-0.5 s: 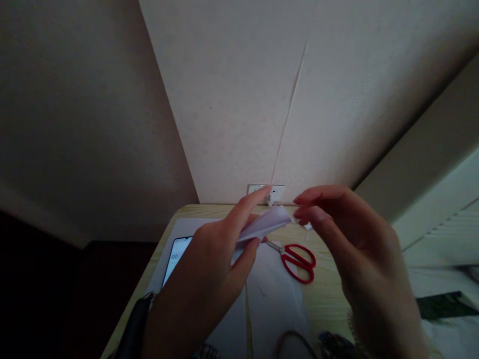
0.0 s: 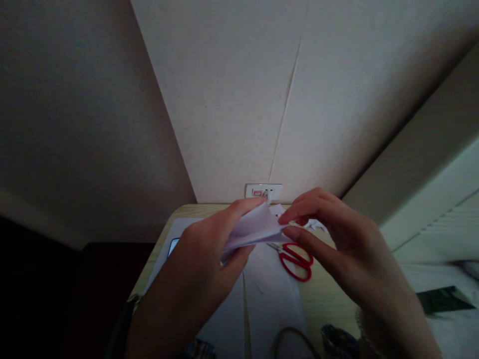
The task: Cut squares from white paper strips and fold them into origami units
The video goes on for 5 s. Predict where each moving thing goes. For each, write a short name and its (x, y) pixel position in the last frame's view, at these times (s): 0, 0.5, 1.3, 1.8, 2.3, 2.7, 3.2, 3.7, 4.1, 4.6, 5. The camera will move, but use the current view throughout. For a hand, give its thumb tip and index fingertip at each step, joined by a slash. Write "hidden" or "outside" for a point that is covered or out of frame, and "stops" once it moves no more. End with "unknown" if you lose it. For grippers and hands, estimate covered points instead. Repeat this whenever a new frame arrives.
creased white paper square: (254, 227) (261, 231) (266, 245) (267, 246) (276, 242) (276, 240) (267, 228) (253, 223) (254, 218) stops
left hand: (246, 240)/(263, 205) (250, 219)/(262, 228) (243, 229)/(251, 221) (246, 224)/(249, 238) (251, 218)/(258, 221) (254, 219)/(260, 209) (246, 211)/(230, 177) (235, 207)/(237, 190) (237, 210)/(256, 205) (248, 217)/(256, 190) (247, 223)/(258, 195)
right hand: (281, 225)/(284, 231) (281, 224)/(287, 239) (295, 211)/(300, 229) (294, 206)/(297, 220) (308, 200)/(305, 215) (307, 200)/(305, 215) (317, 196)/(323, 197) (298, 204)/(289, 227) (290, 213)/(284, 220) (280, 218)/(285, 215) (277, 212)/(277, 226)

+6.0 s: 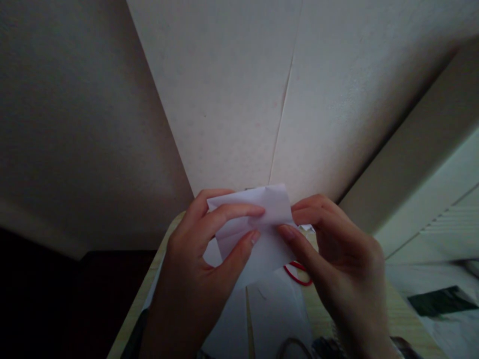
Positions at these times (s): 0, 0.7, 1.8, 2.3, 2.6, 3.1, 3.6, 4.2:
creased white paper square: (254, 227) (260, 227) (268, 239) (263, 231) (261, 228) (260, 227) (261, 231) (268, 238)
left hand: (247, 229)/(265, 218) (237, 219)/(255, 207) (245, 235)/(266, 213) (261, 233)/(267, 211) (261, 227)/(261, 205) (257, 225)/(260, 214) (246, 223)/(266, 217) (254, 221)/(275, 225)
right hand: (275, 224)/(278, 236) (291, 219)/(295, 193) (292, 227)/(287, 224) (294, 228)/(285, 232) (283, 258)/(273, 225) (282, 252)/(276, 224) (288, 242)/(291, 253) (298, 238)/(308, 261)

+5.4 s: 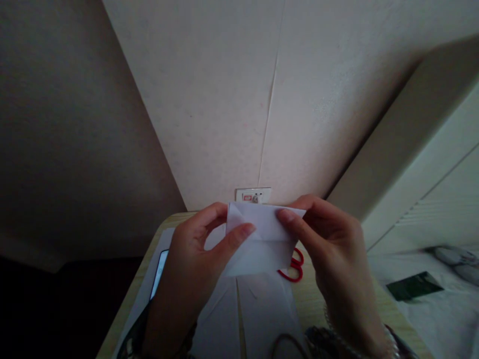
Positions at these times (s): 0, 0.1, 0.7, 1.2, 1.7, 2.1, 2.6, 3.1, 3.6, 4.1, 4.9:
creased white paper square: (262, 239) (263, 241) (257, 233) (224, 214) (261, 223) (291, 210) (252, 205) (230, 223) (247, 234) (251, 229) (254, 236)
left hand: (257, 218)/(251, 222) (265, 223)/(258, 222) (261, 222)/(255, 217) (235, 220)/(229, 214) (254, 220)/(253, 218) (213, 204)/(213, 217) (277, 230)/(263, 192) (227, 204)/(230, 211) (247, 225)/(251, 231) (222, 210)/(251, 222) (238, 225)/(258, 230)
right hand: (274, 208)/(284, 231) (276, 208)/(285, 232) (251, 229)/(250, 215) (287, 208)/(292, 215) (265, 223)/(269, 226) (290, 206)/(288, 202) (257, 225)/(251, 211) (267, 231)/(244, 215) (269, 237)/(269, 241) (270, 219)/(277, 234) (268, 222)/(274, 222)

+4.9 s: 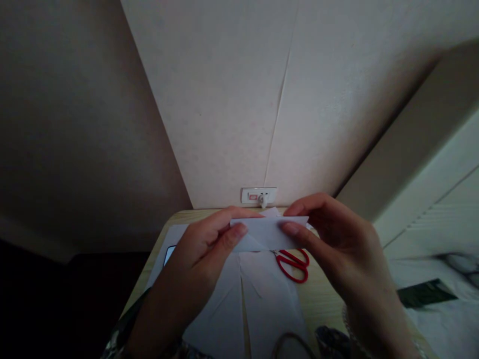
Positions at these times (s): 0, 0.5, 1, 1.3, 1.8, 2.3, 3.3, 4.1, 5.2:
creased white paper square: (266, 234) (266, 232) (264, 232) (248, 222) (260, 225) (263, 235) (265, 235) (267, 247) (269, 222)
left hand: (249, 224)/(269, 229) (247, 220)/(264, 223) (265, 236)/(264, 212) (251, 226)/(234, 203) (259, 222)/(250, 219) (257, 224)/(245, 244) (247, 213)/(256, 216) (259, 230)/(264, 210) (249, 207)/(241, 203)
right hand: (280, 221)/(287, 221) (282, 217)/(291, 225) (285, 219)/(296, 231) (268, 242)/(277, 251) (269, 232)/(283, 248) (270, 233)/(276, 243) (271, 234)/(285, 251) (266, 239)/(269, 227) (287, 215)/(296, 233)

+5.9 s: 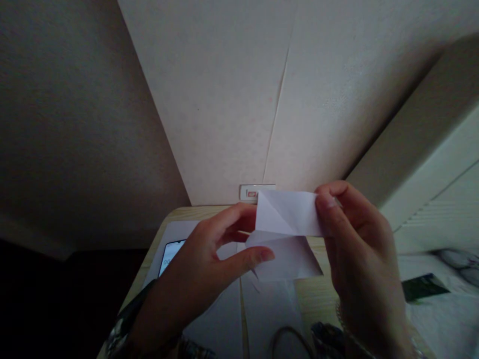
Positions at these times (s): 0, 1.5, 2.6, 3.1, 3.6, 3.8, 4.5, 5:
creased white paper square: (286, 232) (274, 218) (268, 268) (275, 253) (272, 251) (268, 250) (271, 245) (265, 248)
left hand: (274, 247)/(273, 219) (258, 213)/(268, 217) (238, 222)/(259, 223) (251, 210)/(266, 218) (254, 225)/(261, 220) (256, 225)/(266, 220) (269, 242)/(262, 223) (265, 229)/(266, 237)
right hand: (316, 191)/(314, 213) (277, 215)/(286, 185) (286, 218)/(286, 220) (293, 219)/(278, 229) (302, 205)/(282, 203) (275, 220)/(274, 213) (271, 225)/(282, 239) (266, 235)/(275, 244)

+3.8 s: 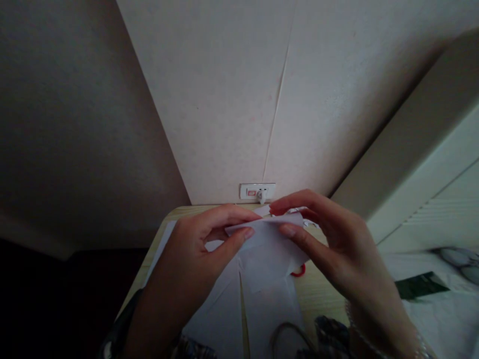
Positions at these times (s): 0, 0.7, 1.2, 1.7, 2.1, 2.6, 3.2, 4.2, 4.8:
creased white paper square: (266, 249) (270, 244) (264, 248) (261, 250) (266, 263) (261, 245) (261, 246) (261, 262) (257, 260)
left hand: (255, 225)/(265, 220) (268, 242)/(261, 223) (264, 229)/(265, 236) (261, 229)/(265, 232) (264, 235)/(265, 246) (259, 231)/(249, 229) (246, 225)/(242, 238) (257, 233)/(257, 239) (257, 230)/(255, 242)
right hand: (274, 220)/(273, 213) (270, 225)/(281, 239) (265, 235)/(274, 243) (264, 228)/(281, 245) (263, 225)/(276, 236) (284, 214)/(294, 222) (282, 219)/(287, 216) (272, 225)/(277, 232) (269, 226)/(271, 234)

